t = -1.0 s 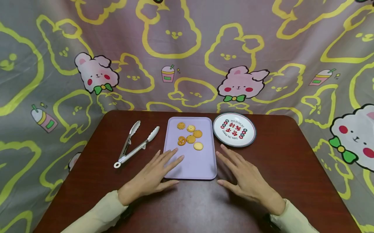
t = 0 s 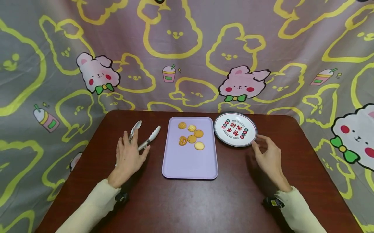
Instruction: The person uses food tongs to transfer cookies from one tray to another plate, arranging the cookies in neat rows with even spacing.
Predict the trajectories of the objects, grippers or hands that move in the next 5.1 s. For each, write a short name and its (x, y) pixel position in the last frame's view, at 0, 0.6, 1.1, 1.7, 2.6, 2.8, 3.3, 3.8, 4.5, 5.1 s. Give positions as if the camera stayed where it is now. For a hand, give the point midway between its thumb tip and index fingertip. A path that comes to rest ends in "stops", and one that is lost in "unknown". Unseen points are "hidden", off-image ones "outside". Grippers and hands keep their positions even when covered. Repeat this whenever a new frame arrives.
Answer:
metal tongs with white tips: (136, 144) (136, 145) (136, 144) (135, 144) (138, 143) (140, 142) (146, 142) (150, 142) (156, 139) (157, 138)
round white plate with red lettering: (236, 130) (236, 130) (235, 130) (236, 133) (239, 139) stops
left hand: (142, 138) (139, 137) (139, 136) (139, 141) (140, 140) (142, 138) (150, 139) (156, 141) (163, 138) (164, 137)
right hand: (256, 140) (258, 139) (254, 139) (255, 142) (258, 150) stops

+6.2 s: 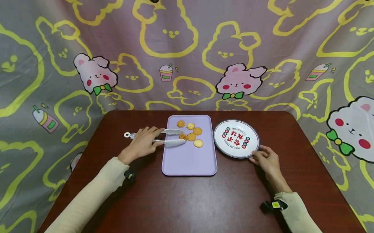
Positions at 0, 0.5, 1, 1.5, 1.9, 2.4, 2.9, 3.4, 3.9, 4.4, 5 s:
metal tongs with white tips: (156, 137) (158, 135) (164, 132) (178, 129) (192, 126) (206, 128) (214, 127) (221, 127) (224, 128) (224, 128) (217, 127)
golden swirl cookie: (183, 137) (185, 136) (191, 133) (204, 130) (218, 129) (230, 132) (237, 132) (244, 133) stops
left hand: (163, 136) (165, 134) (172, 132) (186, 128) (199, 126) (214, 128) (221, 128) (228, 128) (231, 128) (230, 129) (224, 127)

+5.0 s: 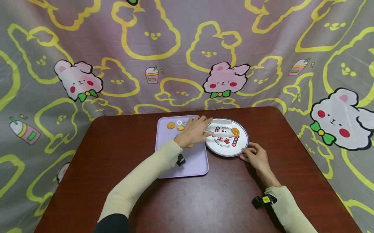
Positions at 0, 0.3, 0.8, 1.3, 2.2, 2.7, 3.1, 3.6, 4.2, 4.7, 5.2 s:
metal tongs with white tips: (206, 126) (195, 125) (176, 126) (163, 133) (156, 140) (156, 140) (157, 141) (156, 138) (163, 135) (173, 132) (186, 130)
round golden-brown cookie: (181, 139) (181, 139) (181, 139) (181, 139) (181, 139) (181, 138) (182, 137) (181, 135) (188, 132) (198, 130) (211, 130)
left hand: (213, 126) (203, 124) (184, 126) (172, 132) (164, 138) (164, 139) (164, 139) (163, 137) (171, 132) (181, 130) (193, 129)

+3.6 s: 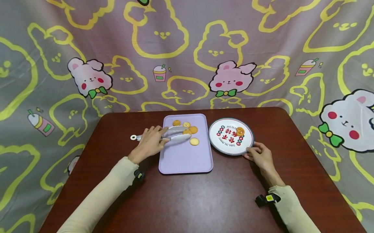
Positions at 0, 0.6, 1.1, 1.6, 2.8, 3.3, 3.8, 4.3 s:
metal tongs with white tips: (162, 135) (169, 132) (179, 130) (192, 128) (207, 128) (209, 128) (208, 128) (201, 126)
round golden-brown cookie: (186, 132) (194, 129) (203, 128) (216, 129) (229, 130) stops
left hand: (169, 134) (176, 130) (186, 128) (199, 127) (214, 128) (215, 128) (215, 127) (208, 125)

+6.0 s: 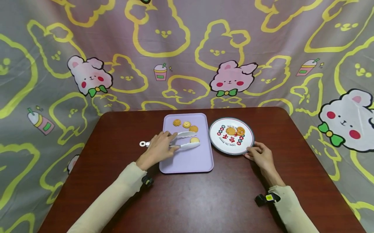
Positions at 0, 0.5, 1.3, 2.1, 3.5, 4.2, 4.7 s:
metal tongs with white tips: (171, 142) (171, 143) (170, 144) (171, 140) (194, 130) (199, 129) (199, 129)
round pale yellow cookie: (195, 140) (195, 140) (195, 140) (196, 135) (216, 129) (219, 129) (220, 130)
left hand: (178, 141) (177, 143) (177, 143) (178, 138) (201, 129) (206, 128) (206, 128)

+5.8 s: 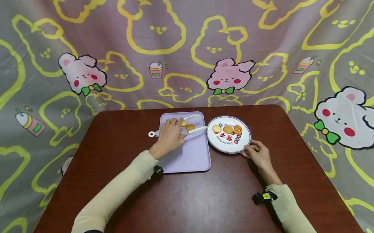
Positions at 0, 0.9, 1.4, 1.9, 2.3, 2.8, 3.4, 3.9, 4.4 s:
metal tongs with white tips: (178, 129) (169, 134) (168, 134) (169, 135) (169, 136) (169, 135) (170, 136) (173, 132) (185, 132)
round golden-brown cookie: (191, 128) (191, 128) (191, 128) (191, 128) (192, 128) (192, 128) (193, 129) (197, 126) (209, 127)
left hand: (185, 126) (177, 132) (176, 132) (176, 132) (176, 133) (177, 133) (178, 133) (181, 130) (192, 130)

